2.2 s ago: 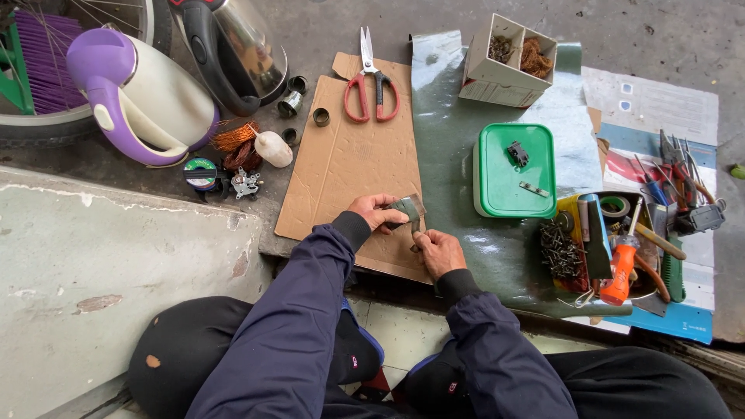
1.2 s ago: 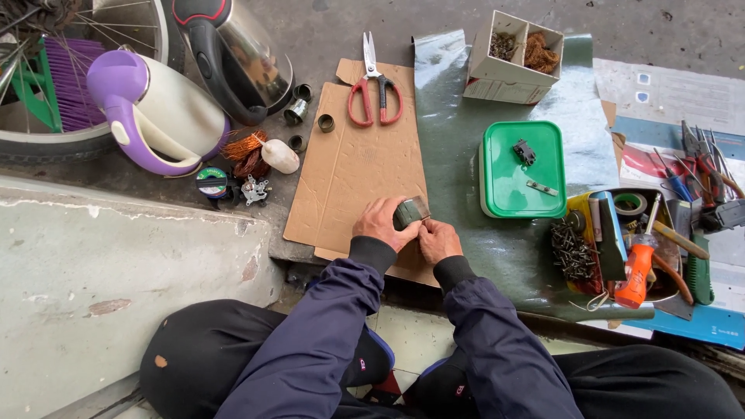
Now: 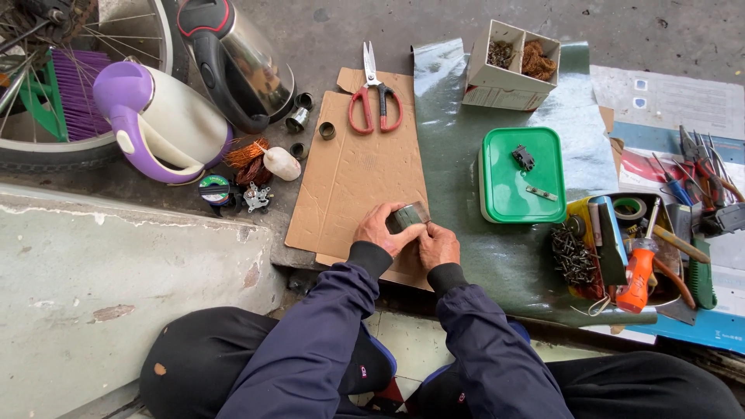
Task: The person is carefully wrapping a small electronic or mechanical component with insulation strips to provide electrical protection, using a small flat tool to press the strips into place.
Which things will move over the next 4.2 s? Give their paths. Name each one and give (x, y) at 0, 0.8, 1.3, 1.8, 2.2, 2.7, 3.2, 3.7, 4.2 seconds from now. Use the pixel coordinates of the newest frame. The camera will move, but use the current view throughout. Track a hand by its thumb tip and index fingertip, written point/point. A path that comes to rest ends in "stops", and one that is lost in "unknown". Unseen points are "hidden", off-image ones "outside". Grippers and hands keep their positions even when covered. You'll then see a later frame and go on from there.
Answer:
right hand: (421, 225)/(417, 236) (413, 227)/(412, 240) (431, 257)/(431, 275) (417, 244)/(421, 266) (428, 260)/(431, 279) (422, 246)/(424, 264) (418, 226)/(416, 235) (421, 223)/(422, 226) (416, 217)/(429, 217)

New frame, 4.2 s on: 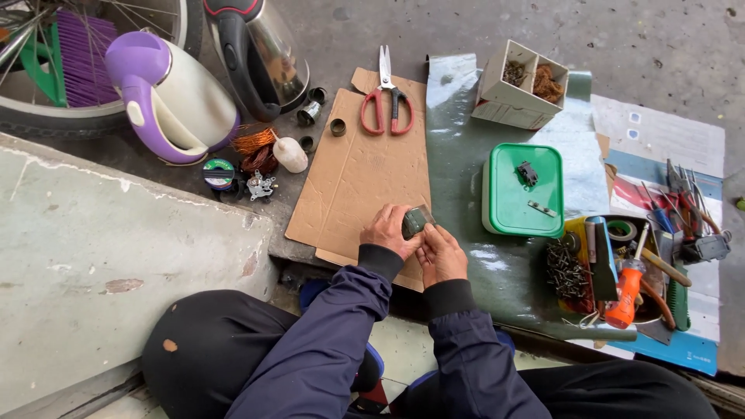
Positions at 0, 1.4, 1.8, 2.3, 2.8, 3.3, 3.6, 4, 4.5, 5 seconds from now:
metal ring core wrapped in green insulation: (417, 221) (430, 323) (426, 324) (426, 314) (424, 280) (428, 251) stops
short green insulation strip: (424, 232) (420, 326) (411, 319) (404, 299) (405, 260) (412, 232) stops
left hand: (423, 236)/(409, 210) (425, 333)/(430, 309) (434, 337)/(421, 315) (412, 301)/(406, 307) (414, 265)/(408, 269) (413, 236)/(412, 240) stops
right hand: (426, 224)/(436, 226) (464, 332)/(464, 307) (456, 331)/(458, 311) (447, 317)/(455, 303) (435, 285)/(446, 276) (434, 258)/(449, 248) (419, 266)/(452, 236) (417, 266)/(446, 235) stops

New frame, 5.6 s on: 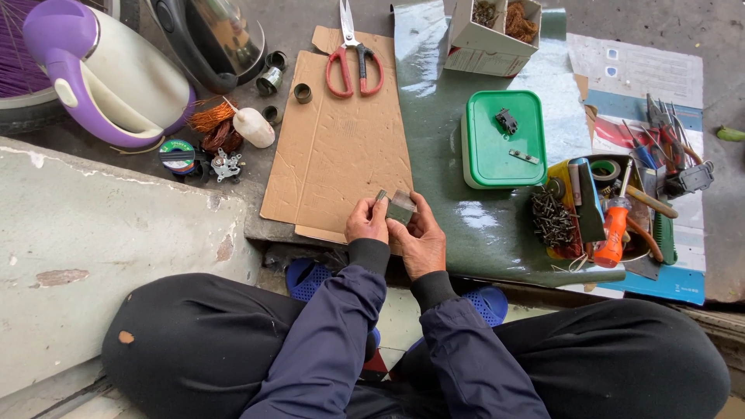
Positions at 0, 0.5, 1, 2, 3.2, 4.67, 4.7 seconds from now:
metal ring core wrapped in green insulation: (399, 208) (401, 211) (400, 214) (399, 214) (395, 212) (398, 224) (399, 222)
short green insulation strip: (382, 196) (397, 204) (397, 206) hidden hidden hidden hidden
coiled dark green insulation strip: (270, 114) (270, 114) (270, 114) (270, 114) (270, 114) (306, 101) (313, 101)
left hand: (383, 199)/(384, 207) (397, 208)/(393, 207) (397, 210)/(393, 202) (395, 209)/(394, 200) (401, 203)/(393, 202) (404, 219)/(402, 216) (404, 218)/(402, 212)
right hand: (387, 222)/(414, 191) (390, 220)/(415, 192) (402, 223)/(416, 199) (410, 204)/(417, 214) (404, 207)/(412, 216) (305, 106)/(310, 106) (313, 105)/(318, 108)

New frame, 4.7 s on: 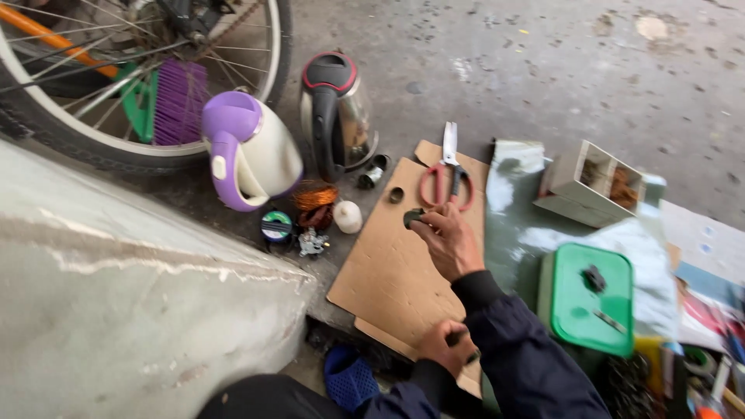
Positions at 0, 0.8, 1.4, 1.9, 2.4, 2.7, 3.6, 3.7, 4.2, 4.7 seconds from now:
metal ring core wrapped in green insulation: (461, 343) (467, 328) (471, 329) (470, 330) (468, 330) (471, 332) (473, 337) (473, 337) (471, 335) (473, 342)
coiled dark green insulation strip: (413, 218) (536, 413) (527, 392) (534, 382) (501, 395) (509, 383) (509, 391) (511, 412) (493, 404) (488, 398)
left hand: (468, 342)/(465, 332) (475, 330)/(462, 321) (475, 328)/(463, 318) (475, 327)/(463, 318) (476, 327)/(464, 317) (480, 330)/(466, 319) (481, 336)/(471, 322) (480, 336)/(471, 322) (480, 334)/(471, 323) (479, 362)/(474, 327)
right hand: (415, 226)/(417, 226) (526, 411)/(524, 415) (540, 415)/(532, 402) (551, 401)/(549, 383) (526, 403)/(524, 373) (510, 365)/(513, 364) (509, 366)/(517, 358) (506, 368)/(508, 356) (486, 343)/(488, 346) (488, 344)/(486, 348)

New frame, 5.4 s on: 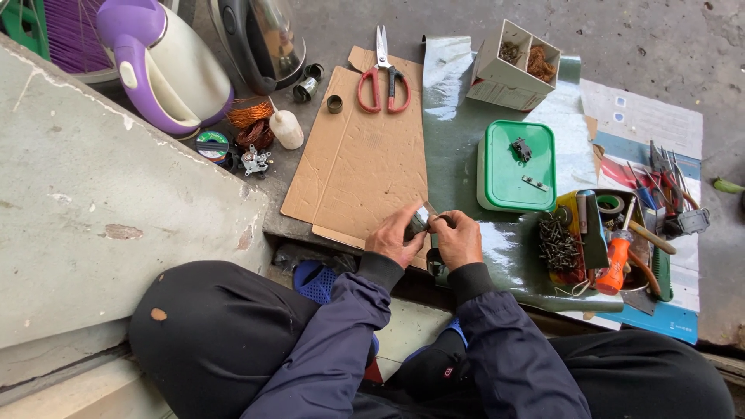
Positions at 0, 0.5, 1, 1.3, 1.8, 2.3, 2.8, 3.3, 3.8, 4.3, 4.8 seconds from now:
coiled dark green insulation strip: (436, 261) (444, 270) (449, 267) (440, 236) (431, 249) (441, 236) (447, 264) (441, 261) (429, 262) stops
left hand: (423, 236)/(421, 206) (423, 234)/(424, 219) (425, 234)/(425, 218) (423, 234)/(425, 218) (425, 234)/(425, 218) (424, 234)/(425, 219) (425, 235)/(426, 218) (425, 235)/(426, 218) (424, 236)/(424, 218) (415, 212)/(411, 204) (420, 212)/(414, 206)
right hand: (434, 221)/(433, 226) (435, 222)/(441, 229) (449, 234)/(449, 240) (445, 216)/(448, 217) (427, 242)/(434, 230) (439, 227)/(442, 212) (435, 227)/(442, 224) (428, 219)/(438, 225) stops

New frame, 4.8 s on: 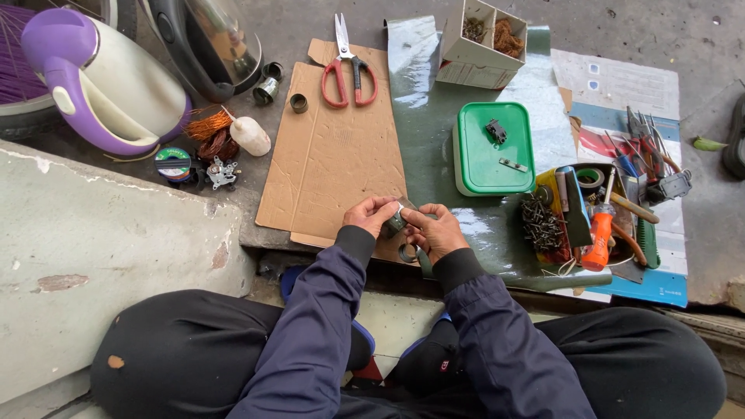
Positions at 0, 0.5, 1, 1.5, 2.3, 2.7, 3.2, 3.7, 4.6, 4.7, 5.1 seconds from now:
coiled dark green insulation strip: (409, 250) (409, 250) (416, 253) (413, 251) (406, 231) (398, 230) (399, 226) (391, 199) (381, 172) (386, 171) (444, 206)
left hand: (399, 204)/(393, 198) (401, 203)/(396, 199) (398, 205)/(392, 196) (397, 206)/(391, 203) (400, 210)/(394, 212) (399, 212)/(393, 212) (400, 211)/(393, 210) (402, 213)/(377, 197) (404, 208)/(383, 197) (406, 208)/(391, 202) (406, 207)/(398, 204)
right hand: (404, 211)/(422, 210) (401, 208)/(420, 210) (405, 212)/(421, 210) (406, 213)/(421, 210) (442, 227)/(450, 226) (413, 222)/(413, 221) (414, 232)/(420, 224) (427, 219)/(411, 221) (370, 154)/(377, 164) (374, 152)/(384, 161) (426, 180)/(440, 204)

